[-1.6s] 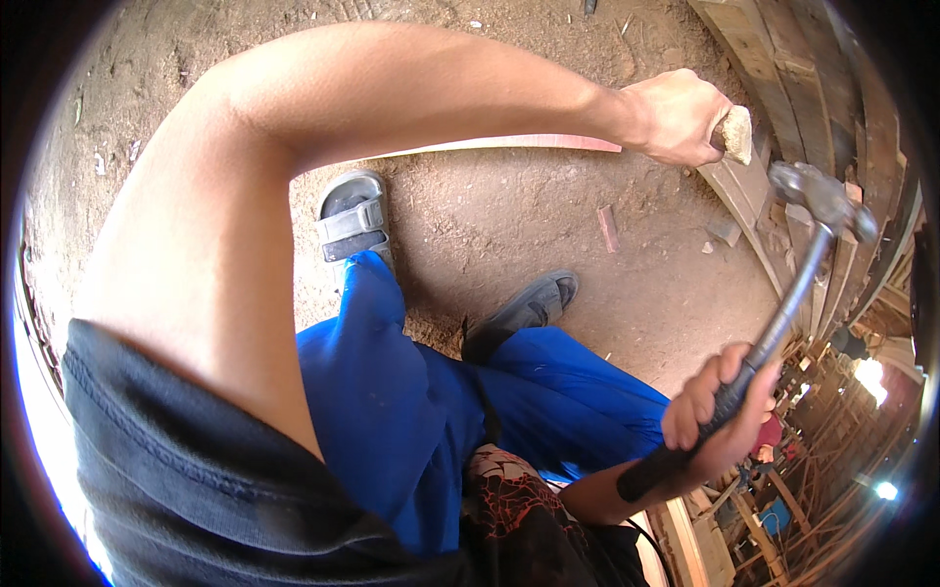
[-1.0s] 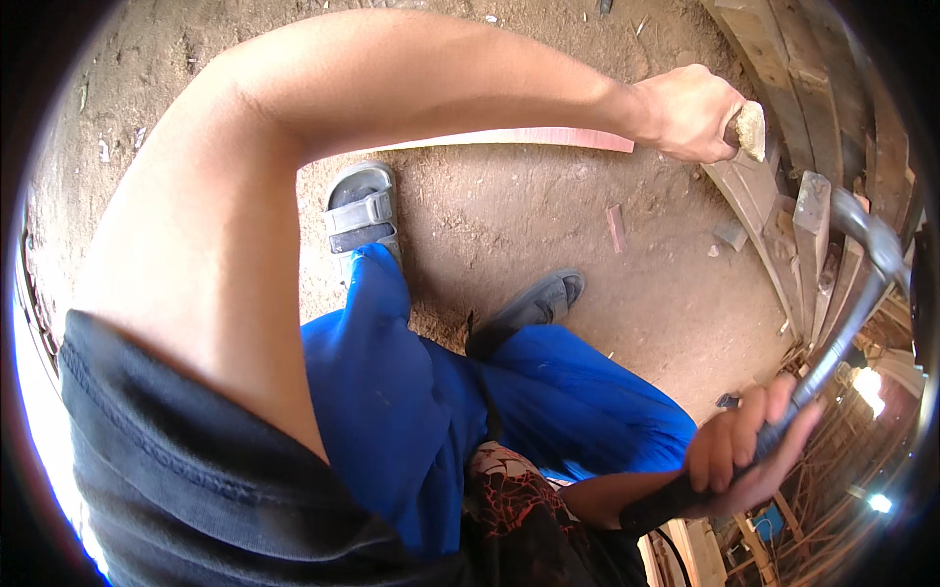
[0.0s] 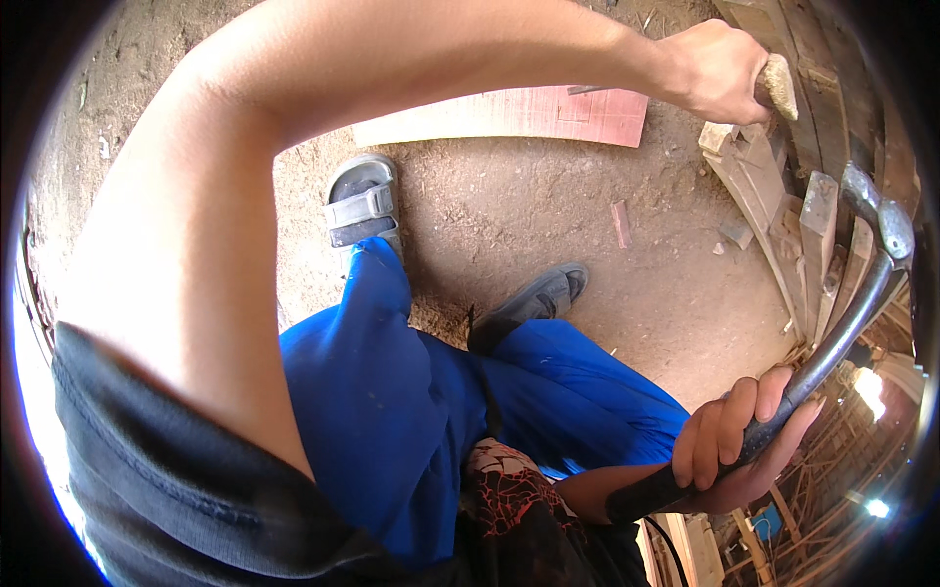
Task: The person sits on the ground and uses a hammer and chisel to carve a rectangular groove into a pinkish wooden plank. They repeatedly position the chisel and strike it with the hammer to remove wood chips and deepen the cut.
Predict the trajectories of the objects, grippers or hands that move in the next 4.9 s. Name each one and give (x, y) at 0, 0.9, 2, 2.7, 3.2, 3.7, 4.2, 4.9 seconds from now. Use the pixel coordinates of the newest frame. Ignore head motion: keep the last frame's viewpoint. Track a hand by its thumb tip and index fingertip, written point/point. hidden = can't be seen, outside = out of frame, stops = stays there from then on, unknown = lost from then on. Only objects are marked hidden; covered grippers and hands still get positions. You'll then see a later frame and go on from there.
ball-peen hammer with black grip: (825, 357) (786, 322) (646, 283) (586, 262) (588, 261) (579, 259) (596, 266) (702, 318)
chisel with wooden handle: (768, 87) (755, 112) (662, 47) (668, 97) (667, 101) (675, 126) (678, 149) (655, 124)
left hand: (758, 112)/(747, 91) (735, 130)/(746, 117) (708, 68)/(678, 64) (693, 80)/(680, 75) (689, 86)/(678, 81) (693, 118)/(682, 102) (689, 151)/(680, 134) (672, 127)/(666, 126)
right hand: (818, 408)/(768, 407) (784, 362)/(734, 366) (640, 291)/(606, 318) (571, 298)/(557, 307) (546, 308)/(588, 271) (540, 311)/(573, 275) (589, 297)/(563, 325) (666, 418)/(640, 395)

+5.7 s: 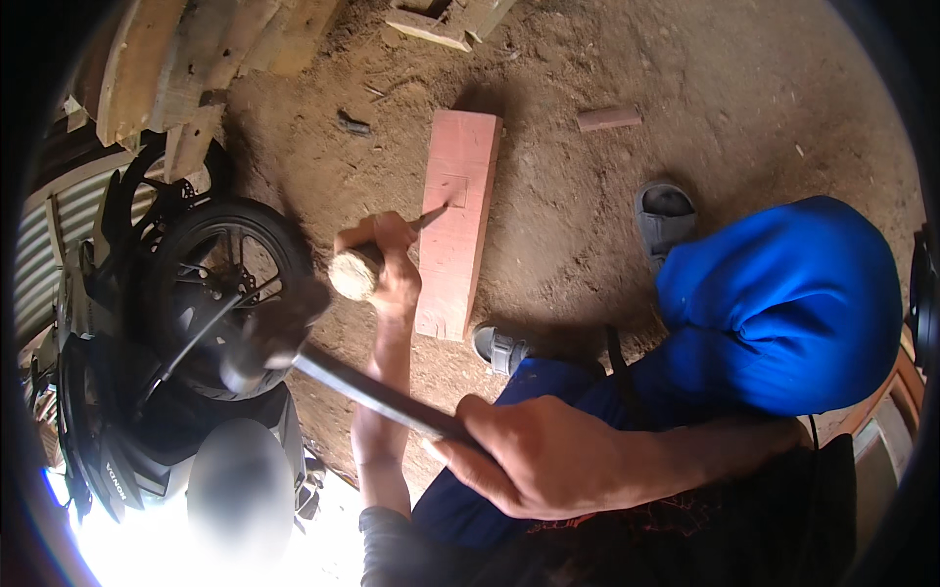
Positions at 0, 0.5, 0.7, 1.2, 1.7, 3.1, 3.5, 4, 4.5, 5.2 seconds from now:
ball-peen hammer with black grip: (389, 404) (385, 447) (392, 431) (396, 420) (408, 398) (425, 356) (439, 312) (621, 212) (587, 224) (592, 225)
chisel with wooden handle: (382, 252) (347, 252) (350, 255) (365, 246) (375, 241) (388, 236) (407, 221) (312, 226) (318, 214) (345, 187)
left hand: (390, 217)/(380, 232) (339, 220)/(339, 238) (349, 221)/(345, 236) (367, 218)/(359, 228) (385, 212)/(375, 222) (399, 208)/(387, 218) (409, 204)/(401, 217) (336, 216)/(309, 202) (330, 193)/(295, 180) (370, 181)/(328, 176)
right hand: (450, 463)/(482, 438) (460, 494)/(485, 466) (463, 485)/(482, 455) (466, 474)/(487, 445) (466, 455)/(497, 432) (478, 417)/(502, 398) (492, 389)/(526, 391) (615, 278)/(647, 303) (589, 280)/(622, 294) (595, 267)/(618, 276)

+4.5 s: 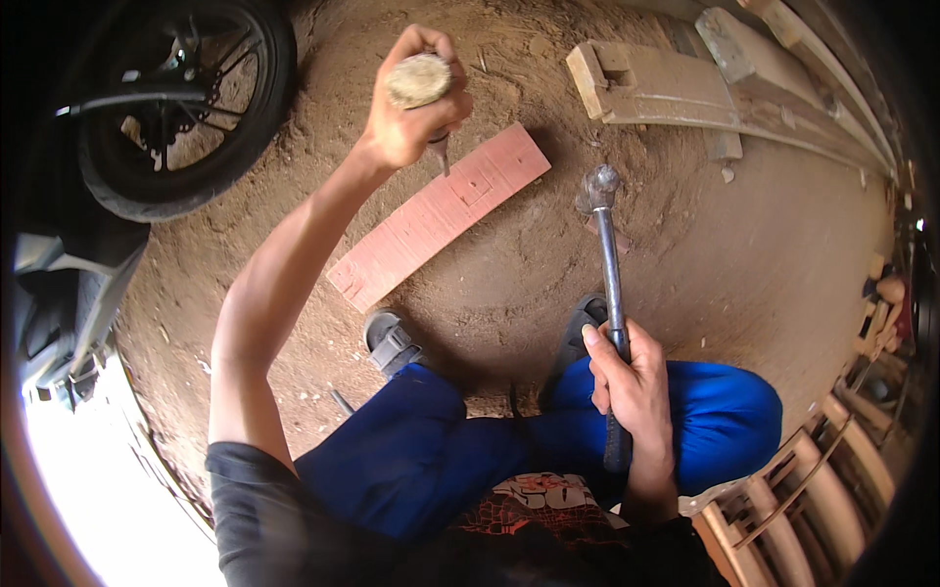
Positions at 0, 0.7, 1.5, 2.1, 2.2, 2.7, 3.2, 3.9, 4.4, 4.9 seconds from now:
ball-peen hammer with black grip: (613, 293) (602, 296) (588, 299) (586, 303) (586, 304) (583, 305) (579, 306) (570, 311) (564, 316) (645, 269)
chisel with wooden handle: (426, 103) (468, 110) (465, 109) (498, 93) (497, 91) (496, 92) (501, 100) (485, 105) (470, 112) (471, 120)
left hand: (459, 101)/(449, 60) (493, 129)/(477, 90) (496, 132)/(471, 88) (529, 113)/(505, 72) (529, 112)/(505, 71) (522, 114)/(502, 72) (524, 121)/(502, 78) (517, 124)/(494, 85) (510, 124)/(499, 97) (513, 132)/(506, 134)
right hand: (591, 330)/(601, 353) (583, 324)/(593, 340) (571, 328)/(581, 344) (569, 334)/(581, 353) (569, 335)/(582, 354) (567, 340)/(579, 356) (564, 342)/(578, 359) (554, 347)/(573, 364) (550, 346)/(575, 363) (657, 309)/(605, 348)

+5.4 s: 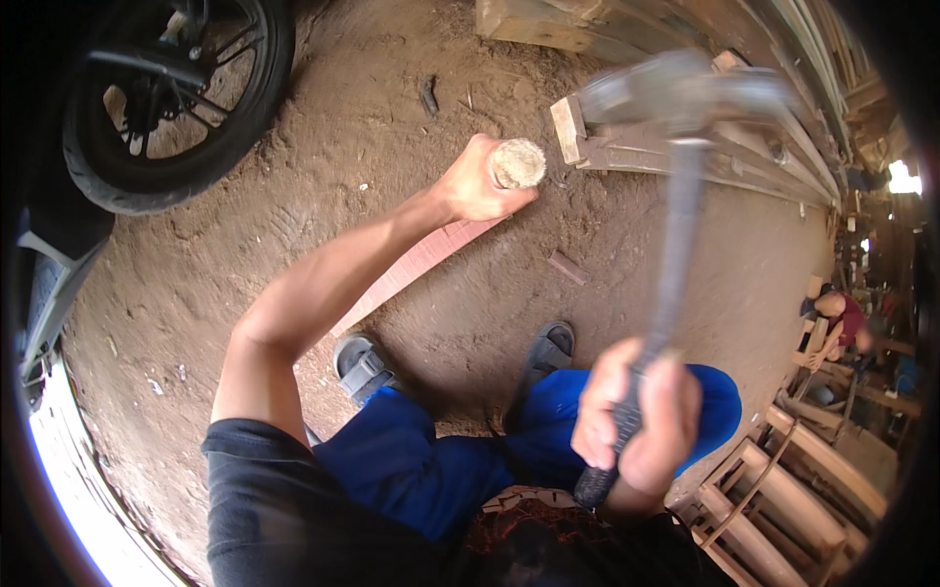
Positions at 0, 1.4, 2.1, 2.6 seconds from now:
ball-peen hammer with black grip: (670, 286) (646, 293) (620, 290) (612, 296)
chisel with wooden handle: (513, 166) (506, 113) (518, 140) (521, 137)
left hand: (530, 189)/(527, 179) (522, 151)/(522, 129) (531, 169)/(528, 156) (538, 167)/(537, 151)
right hand: (660, 360)/(610, 392) (657, 329)/(605, 357) (623, 331)/(579, 359) (612, 334)/(572, 366)

